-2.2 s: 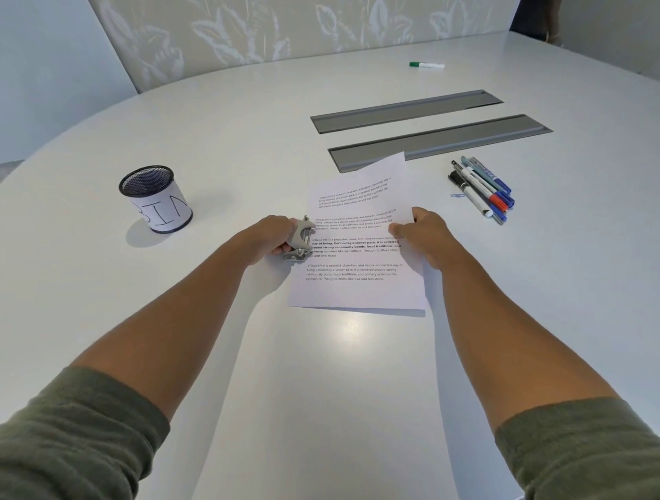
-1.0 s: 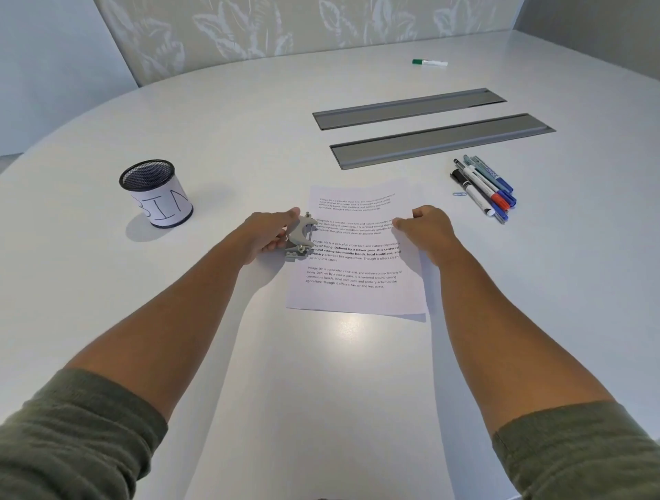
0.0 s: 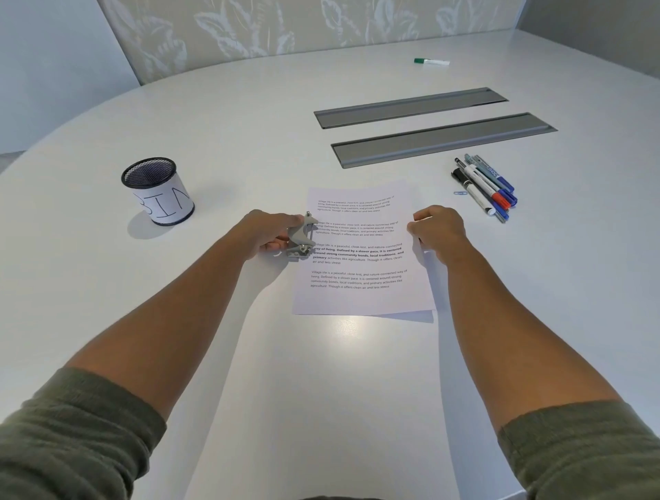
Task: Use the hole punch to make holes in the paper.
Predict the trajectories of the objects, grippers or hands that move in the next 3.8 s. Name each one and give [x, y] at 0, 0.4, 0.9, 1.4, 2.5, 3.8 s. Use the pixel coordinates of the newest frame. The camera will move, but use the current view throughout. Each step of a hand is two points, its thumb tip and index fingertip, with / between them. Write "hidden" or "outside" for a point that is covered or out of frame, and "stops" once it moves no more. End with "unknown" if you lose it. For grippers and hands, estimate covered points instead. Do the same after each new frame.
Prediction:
left hand: [300, 218]/[293, 232] [301, 217]/[294, 230] [303, 214]/[295, 227] [301, 225]/[296, 233] [306, 230]/[286, 226] [316, 218]/[289, 237]
right hand: [415, 229]/[411, 221] [408, 212]/[417, 214] [375, 218]/[390, 220] [367, 226]/[385, 222] [363, 230]/[376, 221] [363, 231]/[376, 221]

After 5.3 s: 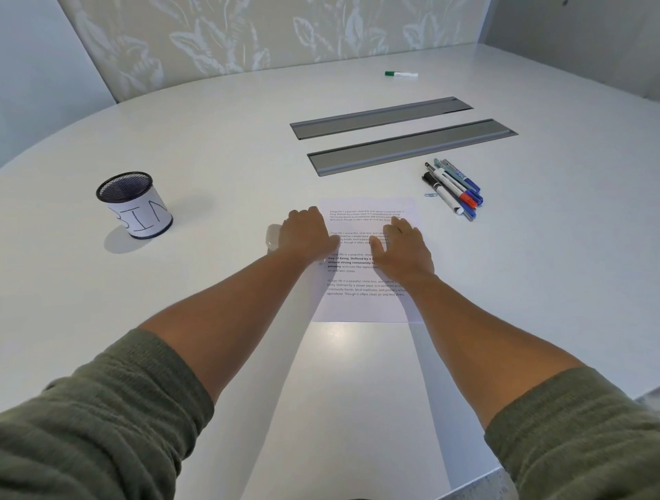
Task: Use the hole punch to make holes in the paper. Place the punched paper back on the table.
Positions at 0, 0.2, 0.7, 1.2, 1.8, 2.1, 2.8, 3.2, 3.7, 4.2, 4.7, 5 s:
printed white paper sheet: [363, 256] [363, 256] [363, 256] [367, 250] [364, 209] [360, 197] [369, 155] [371, 144] [374, 159] [340, 163] [296, 156] [282, 163]
silver metal hole punch: [309, 245] [282, 237] stops
left hand: [334, 233]/[315, 218] [343, 232]/[322, 215] [347, 236]/[332, 237] [366, 217]/[351, 221] [333, 206]/[338, 206] [326, 188]/[333, 186] [335, 177]/[336, 169] [333, 164]/[334, 160] [334, 214]/[337, 219] [311, 201]/[321, 200] [274, 189]/[280, 183] [261, 183]/[264, 186]
right hand: [375, 238]/[386, 229] [376, 238]/[387, 229] [377, 238]/[388, 230] [378, 238]/[388, 231] [406, 215]/[432, 207] [399, 192]/[403, 192] [400, 178]/[413, 169] [404, 173]/[415, 162] [398, 232]/[401, 214] [393, 204]/[394, 190] [358, 187]/[346, 176] [339, 187]/[339, 175]

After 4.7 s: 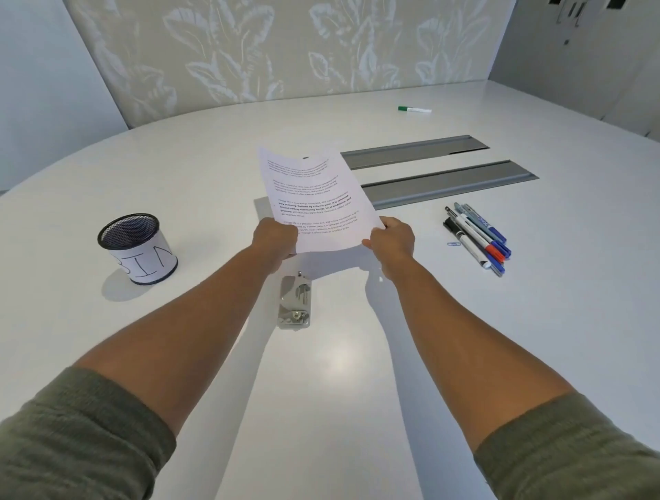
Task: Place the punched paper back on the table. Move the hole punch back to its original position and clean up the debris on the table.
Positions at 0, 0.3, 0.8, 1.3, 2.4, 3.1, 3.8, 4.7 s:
printed white paper sheet: [315, 202] [298, 205] [281, 208] stops
left hand: [289, 235]/[295, 230] [274, 226]/[277, 228] [269, 236]/[237, 222] [273, 241]/[249, 223] [268, 240]/[247, 228] [262, 251]/[237, 238] [277, 282]/[275, 291] [286, 290]/[290, 304]
right hand: [379, 237]/[368, 226] [357, 233]/[356, 219] [339, 233]/[340, 230] [331, 233]/[333, 238] [330, 234]/[331, 234] [328, 257]/[336, 245] [330, 293]/[331, 279] [330, 296]/[332, 281]

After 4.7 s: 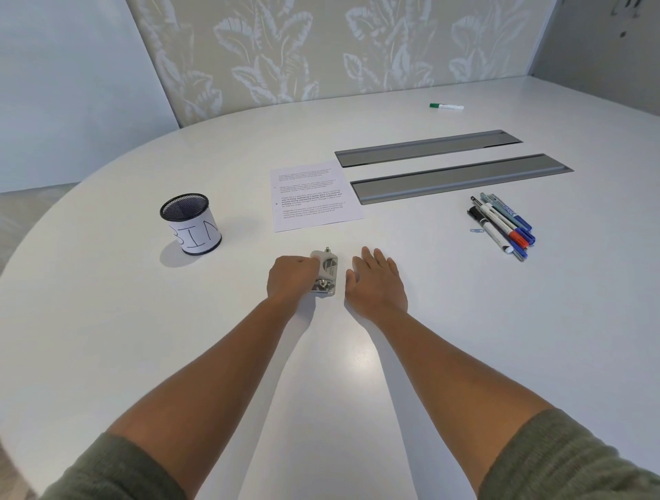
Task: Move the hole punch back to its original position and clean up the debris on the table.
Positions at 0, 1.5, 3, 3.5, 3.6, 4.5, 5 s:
silver metal hole punch: [324, 272] [233, 283] stops
left hand: [314, 262]/[317, 276] [218, 277]/[221, 289] [312, 277]/[321, 278] [331, 281]/[330, 281] [330, 281]/[330, 282] [320, 275]/[319, 280] [271, 227]/[276, 242]
right hand: [353, 270]/[356, 259] [356, 271]/[356, 266] [333, 255]/[330, 263] [335, 252]/[334, 260] [335, 252]/[334, 260] [336, 248]/[334, 254] [293, 220]/[291, 226]

